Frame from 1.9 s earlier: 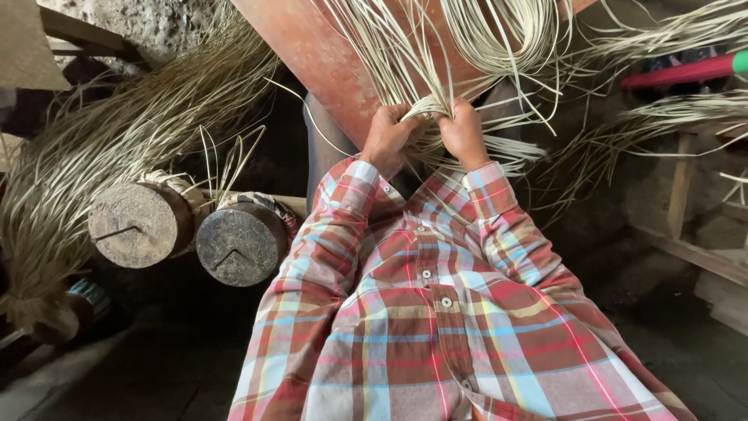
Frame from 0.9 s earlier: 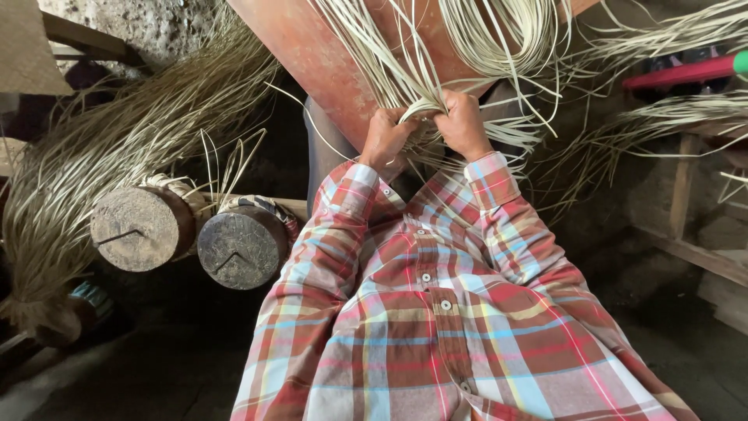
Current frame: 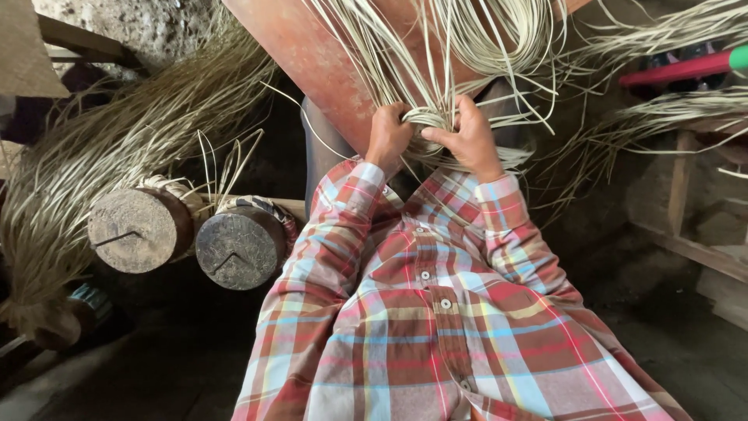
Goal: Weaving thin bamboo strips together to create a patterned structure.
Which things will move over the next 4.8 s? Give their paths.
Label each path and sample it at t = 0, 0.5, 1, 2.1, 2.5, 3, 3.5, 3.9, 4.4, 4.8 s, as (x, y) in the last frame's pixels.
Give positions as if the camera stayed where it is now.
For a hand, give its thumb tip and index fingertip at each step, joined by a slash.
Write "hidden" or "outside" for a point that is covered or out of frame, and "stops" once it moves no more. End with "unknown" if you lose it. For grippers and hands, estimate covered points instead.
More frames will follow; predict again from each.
partly woven bunch of pale bamboo strips: (423, 118) (422, 115) (423, 118) (422, 121) (424, 117) (423, 116) (417, 114) (403, 129) (404, 128) (406, 123)
left hand: (416, 123)/(418, 117) (416, 120)/(417, 114) (415, 123)/(417, 114) (411, 126)/(415, 114) (415, 128)/(416, 119) (411, 122)/(413, 111) (406, 106)/(412, 89) (373, 26)/(376, 17) unknown
right hand: (428, 131)/(445, 105) (419, 153)/(420, 129) (413, 160)/(421, 148) (415, 156)/(421, 157) (421, 161)/(428, 116) (411, 165)/(424, 133) (401, 151)/(425, 120) (417, 148)/(425, 120) (420, 150)/(427, 121) (427, 150)/(434, 115)

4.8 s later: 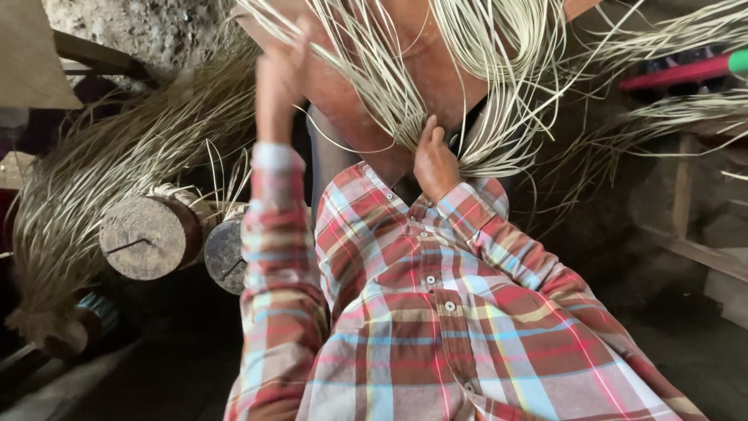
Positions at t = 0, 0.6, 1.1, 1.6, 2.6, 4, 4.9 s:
partly woven bunch of pale bamboo strips: (408, 126) (407, 123) (391, 111) (418, 118) (428, 150) (415, 122) (410, 123)
left hand: (316, 31)/(300, 54) (402, 132)/(390, 138) (366, 109)/(367, 114) (401, 120)/(400, 124) outside (400, 129)/(400, 131) (395, 131)/(397, 127)
right hand: (428, 153)/(435, 119) (426, 146)/(431, 114) (479, 163)/(471, 156) (459, 202)/(498, 133) (448, 160)/(453, 148) (430, 121)/(439, 115) (425, 113)/(431, 111)

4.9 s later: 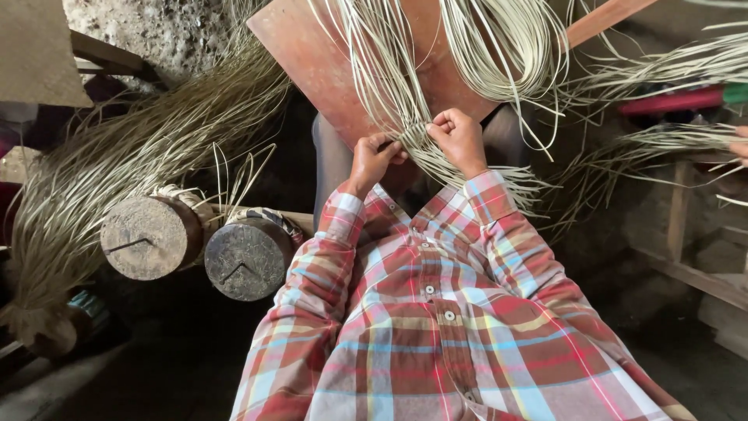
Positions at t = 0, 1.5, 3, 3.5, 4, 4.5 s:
right hand: (429, 125)/(434, 123) (418, 128)/(414, 122) (413, 130)/(413, 121) (443, 115)/(443, 124) (432, 134)/(433, 140) (444, 127)/(442, 126)

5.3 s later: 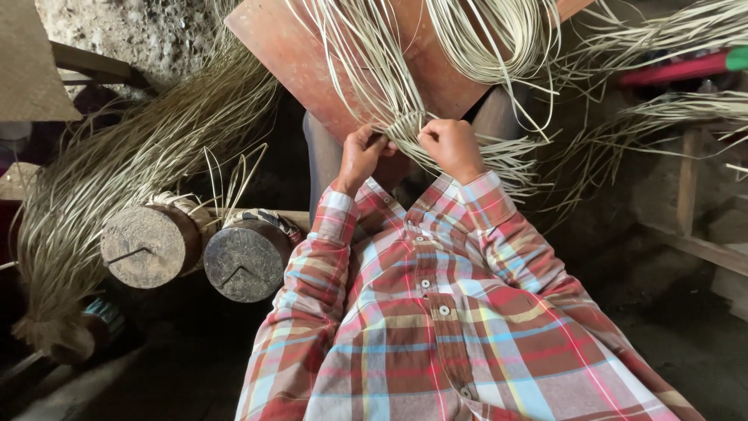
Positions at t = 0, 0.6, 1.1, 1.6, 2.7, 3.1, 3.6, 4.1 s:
right hand: (422, 135)/(421, 139) (419, 128)/(423, 133) (419, 120)/(420, 126) (422, 125)/(424, 123) (425, 123)/(422, 126) (428, 119)/(426, 113) (429, 109)/(422, 102) (425, 111)/(420, 109)

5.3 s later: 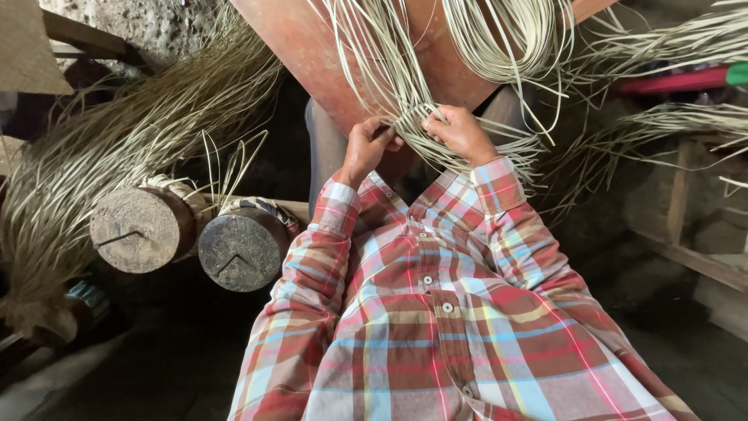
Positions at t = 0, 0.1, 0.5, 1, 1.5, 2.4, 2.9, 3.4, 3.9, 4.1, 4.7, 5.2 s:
left hand: (394, 127)/(397, 122) (394, 127)/(398, 123) (395, 128)/(398, 122) (396, 128)/(399, 124) (396, 129)/(398, 124) (400, 124)/(399, 132) (399, 124)/(398, 120) (405, 132)/(408, 109) (400, 127)/(398, 120) (401, 125)/(402, 118) (392, 118)/(396, 124) (391, 116)/(394, 126)
right hand: (424, 123)/(427, 126) (421, 119)/(427, 129) (416, 126)/(420, 127) (417, 123)/(423, 128) (413, 133)/(424, 136) (403, 141)/(413, 139) (424, 131)/(426, 118) (431, 114)/(436, 132) (425, 116)/(430, 132) (425, 116)/(430, 131) (435, 124)/(435, 100) (463, 142)/(458, 138)

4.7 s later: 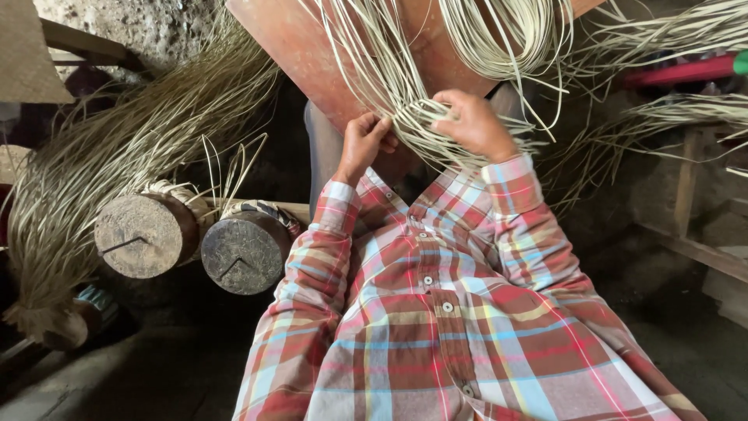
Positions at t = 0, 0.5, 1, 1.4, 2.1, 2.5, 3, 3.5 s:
left hand: (388, 119)/(392, 125) (387, 118)/(390, 127) (391, 118)/(392, 125) (386, 190)/(382, 185) (388, 174)/(397, 157) (385, 156)/(401, 138) (393, 134)/(391, 125) (396, 128)/(398, 121)
right hand: (431, 125)/(431, 100) (459, 142)/(454, 139) (467, 177)/(477, 185) (438, 135)/(448, 113) (439, 128)/(446, 110) (437, 125)/(445, 101) (430, 131)/(434, 118) (410, 153)/(432, 97)

